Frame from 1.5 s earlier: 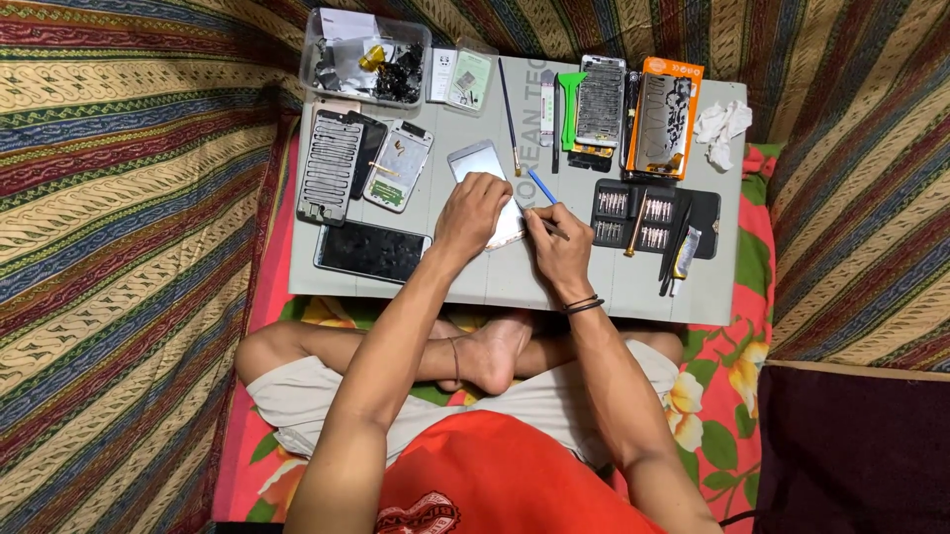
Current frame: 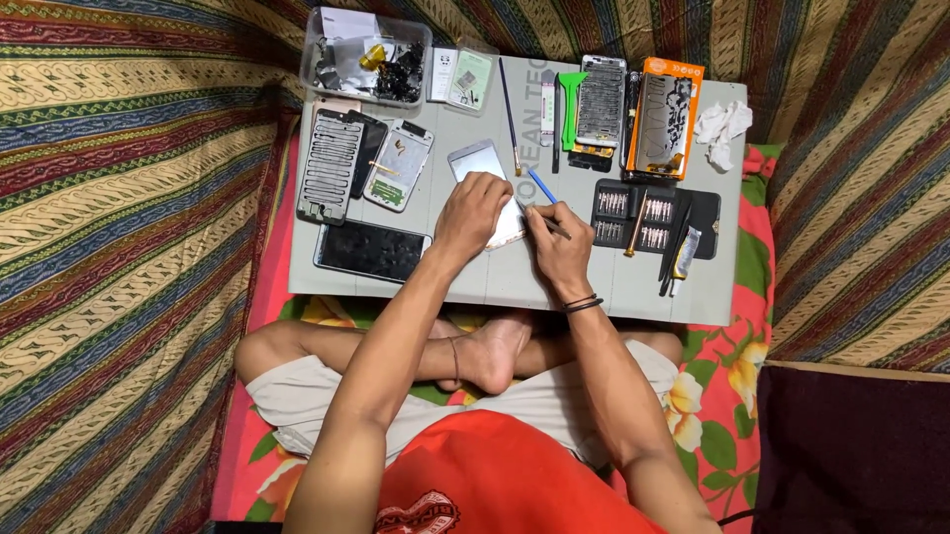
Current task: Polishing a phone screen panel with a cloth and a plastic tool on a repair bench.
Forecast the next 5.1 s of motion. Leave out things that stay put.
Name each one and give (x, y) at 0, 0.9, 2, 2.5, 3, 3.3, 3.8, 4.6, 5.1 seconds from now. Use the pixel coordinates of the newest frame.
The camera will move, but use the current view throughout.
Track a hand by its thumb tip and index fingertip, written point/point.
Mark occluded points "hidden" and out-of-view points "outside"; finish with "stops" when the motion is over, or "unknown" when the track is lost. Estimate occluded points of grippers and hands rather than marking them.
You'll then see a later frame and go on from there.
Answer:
thin dark gray scraping tool: (549, 223) (549, 221) (548, 220) (548, 220) (549, 221) (551, 222) (551, 221) (560, 221) (570, 224)
left hand: (509, 194)/(509, 193) (512, 195)/(510, 194) (511, 195)/(511, 194) (511, 196)/(511, 195) (511, 196)/(511, 194) (510, 195)/(510, 194) (511, 196)/(511, 195) (514, 201)/(516, 196) (471, 161)/(478, 171)

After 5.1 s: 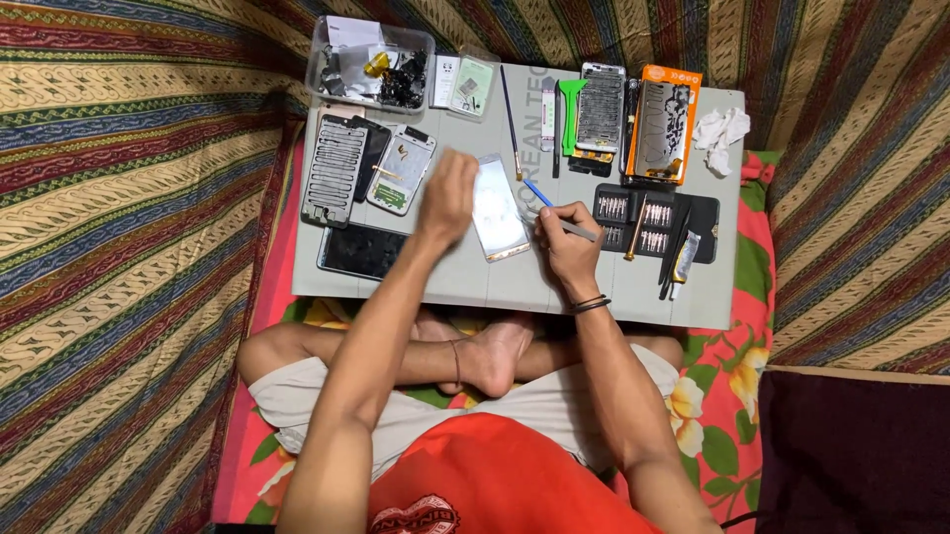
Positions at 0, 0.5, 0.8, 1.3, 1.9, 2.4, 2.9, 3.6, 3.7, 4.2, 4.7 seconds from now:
thin dark gray scraping tool: (568, 227) (567, 222) (566, 218) (568, 217) (551, 234) stops
left hand: (469, 165)/(476, 174) (418, 106)/(401, 124) (509, 211)/(501, 183) (522, 234)/(516, 215) (505, 218)/(503, 206) stops
right hand: (544, 209)/(546, 217) (545, 205)/(550, 207) (540, 206)/(549, 200) (548, 204)/(556, 200) (532, 223)/(534, 226) stops

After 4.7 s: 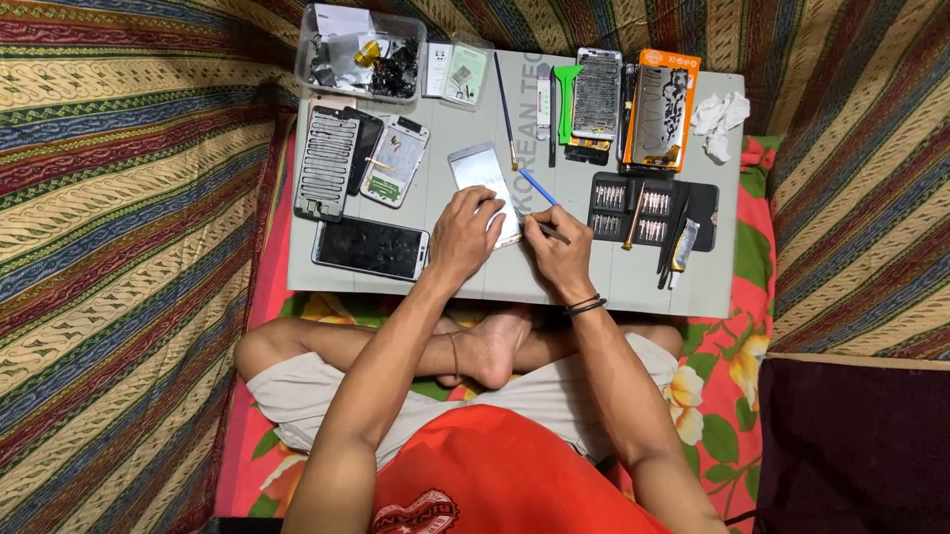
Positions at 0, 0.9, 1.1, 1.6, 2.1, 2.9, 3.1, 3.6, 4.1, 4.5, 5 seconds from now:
thin dark gray scraping tool: (546, 230) (547, 231) (547, 230) (547, 230) (547, 230) (575, 219) (574, 220) (559, 213) (555, 222) (552, 239) (549, 240)
left hand: (502, 214)/(501, 203) (503, 214)/(501, 203) (503, 213)/(501, 203) (502, 215)/(501, 204) (502, 214)/(501, 204) (492, 199)/(492, 204) (444, 117)/(435, 144) (497, 190)/(495, 161) (502, 200)/(501, 175) stops
right hand: (528, 218)/(532, 223) (528, 217)/(533, 222) (530, 217)/(534, 222) (528, 218)/(533, 222) (530, 216)/(533, 222) (553, 207)/(553, 219) (550, 209)/(549, 220) (541, 202)/(543, 202) (538, 211)/(541, 214) (538, 229)/(542, 233) (536, 228)/(539, 233)

